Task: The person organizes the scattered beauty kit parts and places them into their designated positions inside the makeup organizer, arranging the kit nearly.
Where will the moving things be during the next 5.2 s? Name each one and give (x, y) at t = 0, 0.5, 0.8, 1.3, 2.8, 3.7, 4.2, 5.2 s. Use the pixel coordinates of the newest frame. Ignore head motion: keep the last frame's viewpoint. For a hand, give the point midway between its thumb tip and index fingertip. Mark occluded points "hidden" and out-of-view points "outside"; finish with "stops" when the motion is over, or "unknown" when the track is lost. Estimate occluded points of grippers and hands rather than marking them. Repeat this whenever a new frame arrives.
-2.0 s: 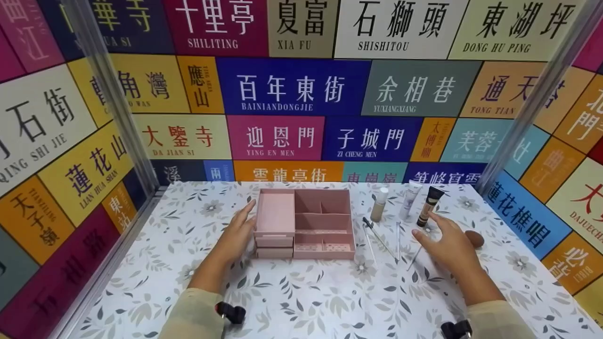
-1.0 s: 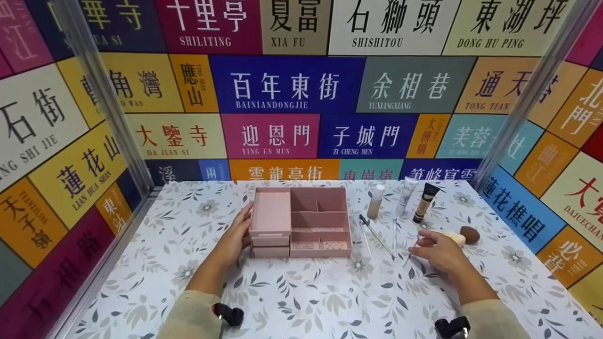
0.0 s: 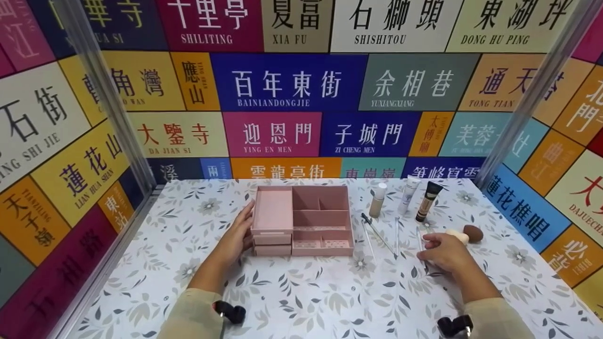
slim white makeup pencil: (422, 250) (422, 249) (422, 249) (426, 245) (369, 226) (303, 212) (274, 198) (257, 208)
right hand: (425, 241) (430, 243) (430, 244) (430, 237) (373, 216) (308, 206) (280, 194) (266, 204)

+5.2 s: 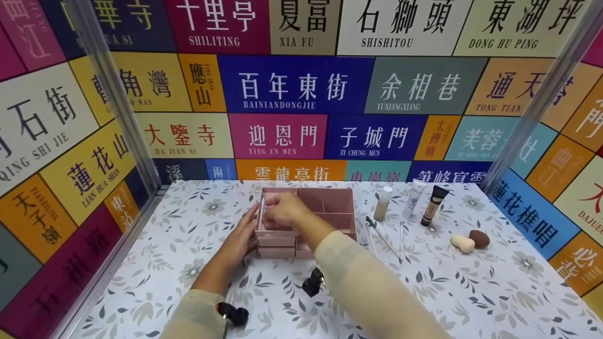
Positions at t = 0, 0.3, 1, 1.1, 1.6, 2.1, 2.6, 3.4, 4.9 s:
right hand: (270, 206) (270, 203) (291, 208) (296, 211) (333, 213) (374, 211) (396, 210) (412, 220) (407, 233)

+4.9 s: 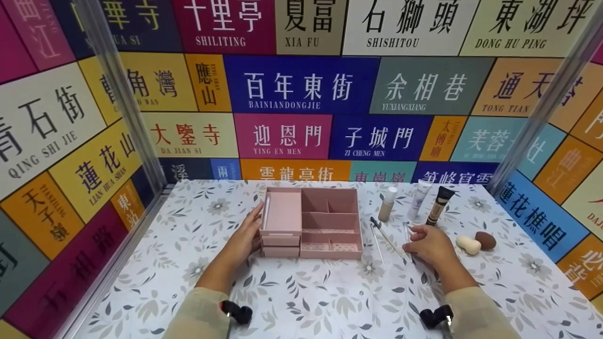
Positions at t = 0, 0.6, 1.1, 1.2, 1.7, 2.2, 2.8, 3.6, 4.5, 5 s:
white makeup pencil with bluish tip: (410, 243) (410, 244) (414, 237) (413, 236) (406, 231) (383, 226) (347, 219) (301, 206) (277, 206) (272, 210)
right hand: (412, 234) (416, 232) (418, 228) (417, 227) (407, 222) (388, 217) (351, 211) (307, 198) (283, 201) (284, 202)

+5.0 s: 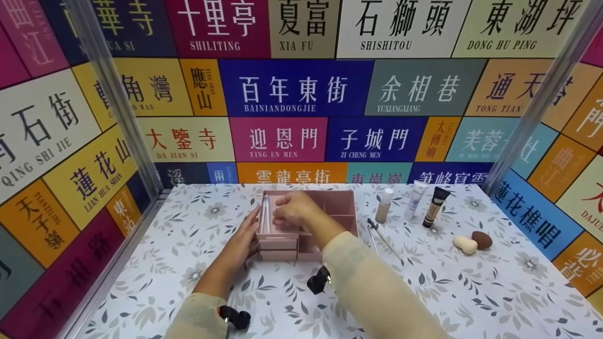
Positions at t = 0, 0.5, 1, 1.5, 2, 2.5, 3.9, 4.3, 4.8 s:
right hand: (281, 205) (287, 198) (326, 211) (356, 212) (400, 213) (401, 221) (393, 237) (397, 235) (399, 228)

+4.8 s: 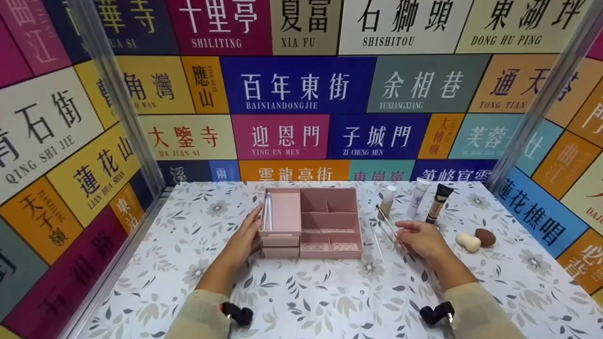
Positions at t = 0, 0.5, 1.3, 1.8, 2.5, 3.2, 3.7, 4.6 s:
cream makeup brush with dark tip: (393, 229) (391, 221) (376, 215) (352, 218) (306, 209) (282, 199) (280, 205) (277, 212)
right hand: (402, 225) (396, 218) (381, 214) (356, 216) (311, 204) (287, 194) (286, 198) (295, 198)

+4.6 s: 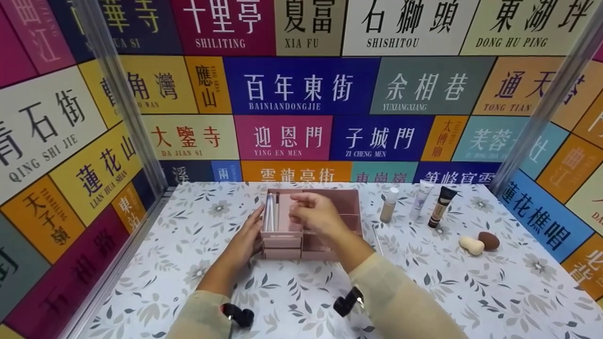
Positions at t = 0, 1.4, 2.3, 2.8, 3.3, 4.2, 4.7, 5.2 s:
right hand: (297, 200) (381, 214) (383, 234) (383, 237) (386, 237) (388, 227) (386, 220) (377, 215)

